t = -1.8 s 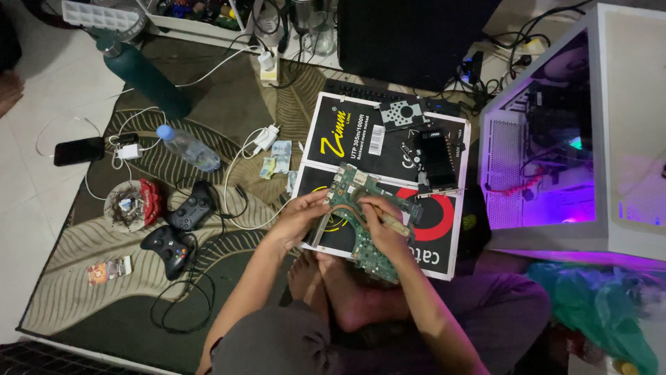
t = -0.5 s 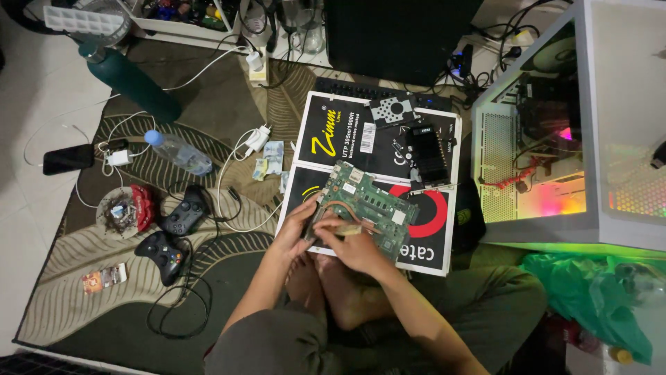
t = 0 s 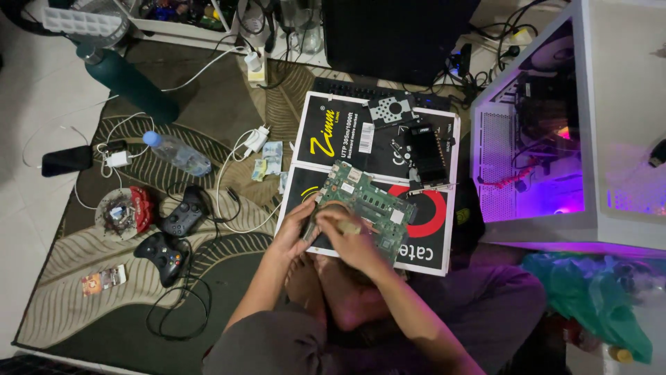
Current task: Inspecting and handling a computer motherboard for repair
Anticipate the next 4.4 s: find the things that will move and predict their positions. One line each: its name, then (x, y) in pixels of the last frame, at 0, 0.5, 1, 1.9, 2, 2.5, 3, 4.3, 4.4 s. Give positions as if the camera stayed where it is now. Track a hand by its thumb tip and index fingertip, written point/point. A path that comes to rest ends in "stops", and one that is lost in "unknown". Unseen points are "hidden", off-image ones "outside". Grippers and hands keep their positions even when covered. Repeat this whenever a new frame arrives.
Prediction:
small wooden-handled brush: (342, 226) (337, 237) (337, 237) (335, 238) (336, 234) (340, 229) (331, 237) stops
right hand: (314, 219)/(313, 212) (312, 230)/(308, 226) (313, 235)/(308, 230) (310, 235)/(305, 230) (313, 233)/(306, 228) (316, 230)/(311, 224) (307, 238)/(301, 233) stops

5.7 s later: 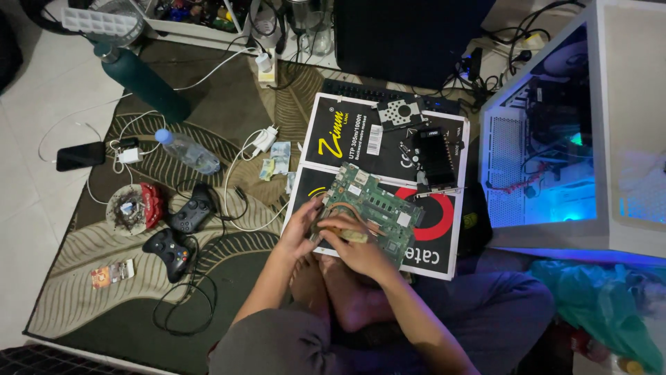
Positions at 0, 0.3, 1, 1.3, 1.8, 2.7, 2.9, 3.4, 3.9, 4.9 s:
small wooden-handled brush: (347, 234) (347, 233) (346, 230) (349, 231) (344, 237) (343, 230) (335, 241) (332, 238) (338, 231) (338, 231)
right hand: (321, 229)/(315, 223) (322, 231)/(319, 223) (322, 228)/(317, 221) (322, 229)/(317, 224) (320, 235)/(314, 230) (316, 230)/(312, 225) (312, 239)/(307, 235) (310, 238)/(305, 236) (313, 227)/(316, 223) (315, 232)/(312, 229)

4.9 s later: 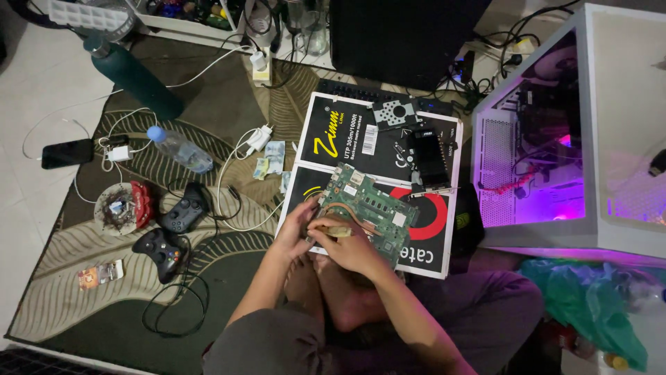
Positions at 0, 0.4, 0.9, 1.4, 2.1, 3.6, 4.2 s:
small wooden-handled brush: (333, 231) (334, 231) (335, 231) (335, 230) (336, 231) (337, 228) (342, 220)
right hand: (310, 232)/(307, 230) (312, 231)/(307, 229) (313, 230)/(308, 228) (312, 230)/(307, 227) (312, 229)/(308, 227) (315, 227)/(308, 222) (319, 218)/(314, 214)

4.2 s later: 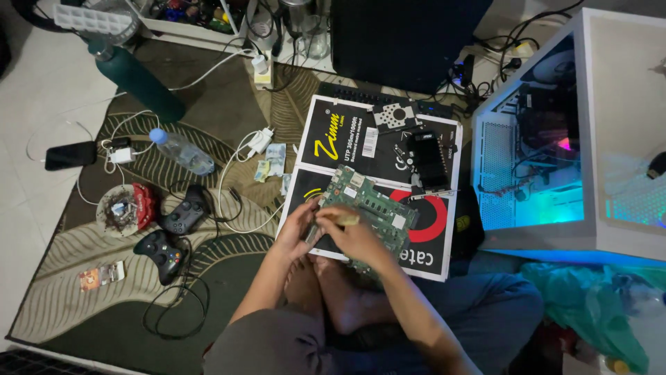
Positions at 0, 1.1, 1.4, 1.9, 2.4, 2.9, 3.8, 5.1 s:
small wooden-handled brush: (341, 221) (338, 228) (338, 229) (339, 228) (339, 227) (341, 226) (333, 244) (330, 236)
right hand: (318, 219)/(314, 215) (315, 225)/(309, 220) (316, 224)/(309, 219) (317, 224)/(310, 220) (318, 224)/(311, 219) (319, 227)/(314, 223) (313, 244)/(308, 241) (311, 241)/(311, 241)

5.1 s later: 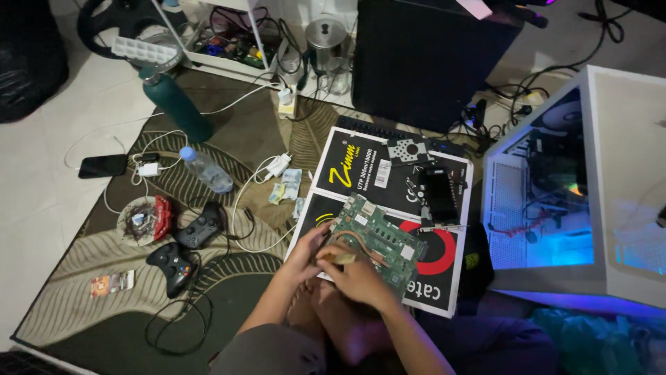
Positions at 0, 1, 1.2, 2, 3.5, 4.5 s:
small wooden-handled brush: (339, 258) (343, 245) (335, 252) (328, 259) (339, 255) (341, 260)
right hand: (321, 262)/(321, 262) (327, 253)/(327, 239) (317, 261)/(317, 256) (318, 265)/(312, 261) (320, 258)/(316, 250) (322, 267)/(316, 265)

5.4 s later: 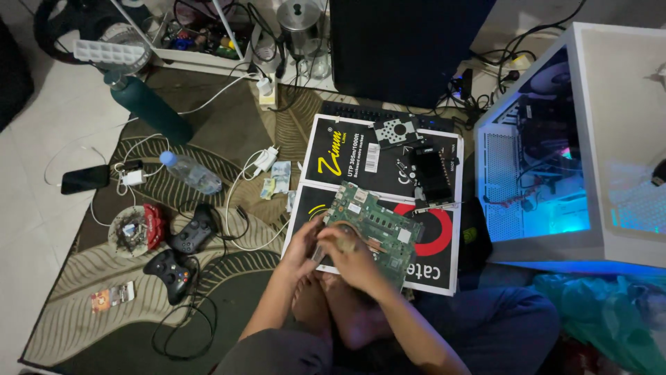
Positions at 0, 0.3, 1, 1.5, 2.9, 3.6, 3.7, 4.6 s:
small wooden-handled brush: (341, 245) (340, 242) (340, 239) (323, 262) (327, 253) (343, 248) (335, 261) (347, 241)
right hand: (325, 241)/(320, 233) (321, 238)/(319, 232) (321, 237)/(322, 232) (310, 258)/(308, 250) (313, 253)/(310, 253) (321, 242)/(321, 245) (317, 266)/(315, 269) (324, 239)/(323, 240)

